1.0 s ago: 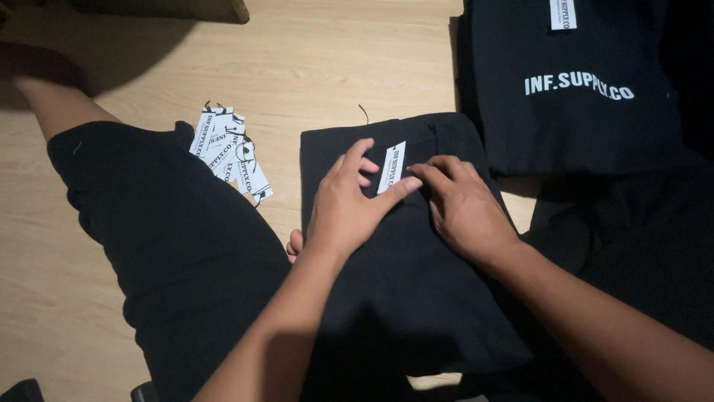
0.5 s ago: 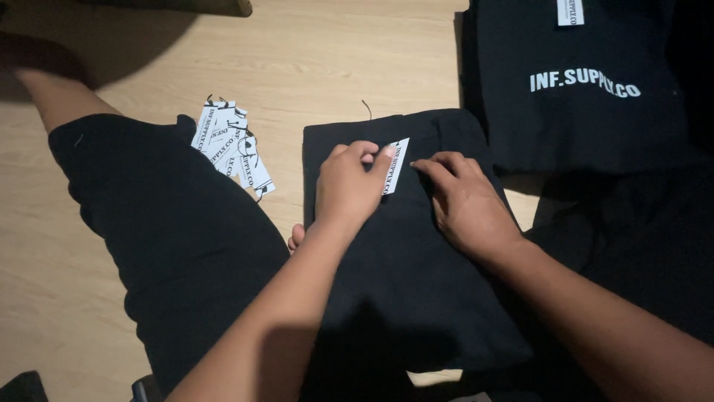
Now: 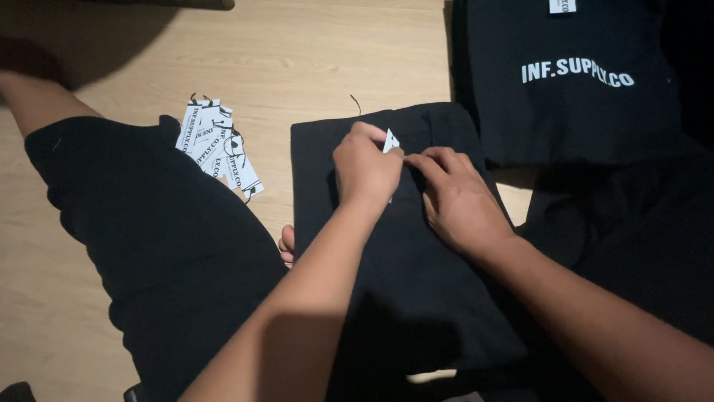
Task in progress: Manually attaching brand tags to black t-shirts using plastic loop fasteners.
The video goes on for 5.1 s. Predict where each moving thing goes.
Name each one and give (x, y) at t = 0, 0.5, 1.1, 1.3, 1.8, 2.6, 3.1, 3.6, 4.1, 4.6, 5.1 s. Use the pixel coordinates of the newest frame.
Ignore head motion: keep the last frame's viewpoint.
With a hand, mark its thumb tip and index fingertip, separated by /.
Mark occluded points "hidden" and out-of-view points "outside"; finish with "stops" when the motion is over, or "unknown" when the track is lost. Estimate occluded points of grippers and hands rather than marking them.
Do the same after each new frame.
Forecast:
left hand: (390, 151)/(382, 141) (389, 152)/(382, 132) (382, 147)/(374, 125) (378, 149)/(374, 126) (380, 143)/(373, 127) (378, 150)/(381, 129) (384, 151)/(380, 130) (365, 152)/(375, 135) (394, 164)/(386, 152) (382, 168)/(384, 150) (393, 163)/(381, 147)

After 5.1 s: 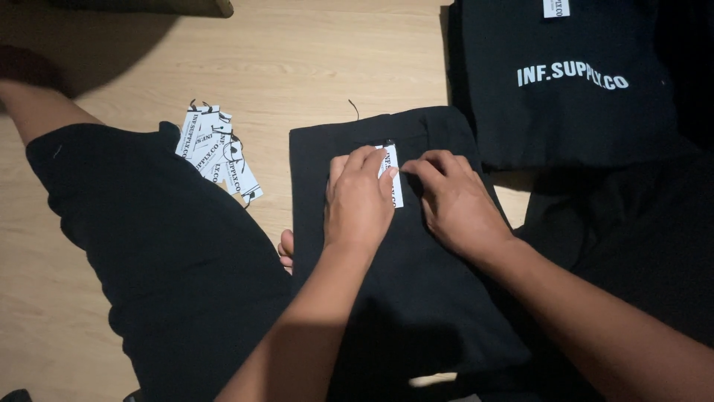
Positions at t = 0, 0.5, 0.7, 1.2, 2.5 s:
left hand: (391, 166)/(380, 151) (389, 170)/(379, 151) (389, 169)/(387, 143) (357, 166)/(366, 133) (310, 160)/(289, 155)
right hand: (431, 196)/(405, 168) (431, 197)/(403, 168) (431, 195)/(401, 168) (428, 180)/(423, 147) (459, 167)/(483, 154)

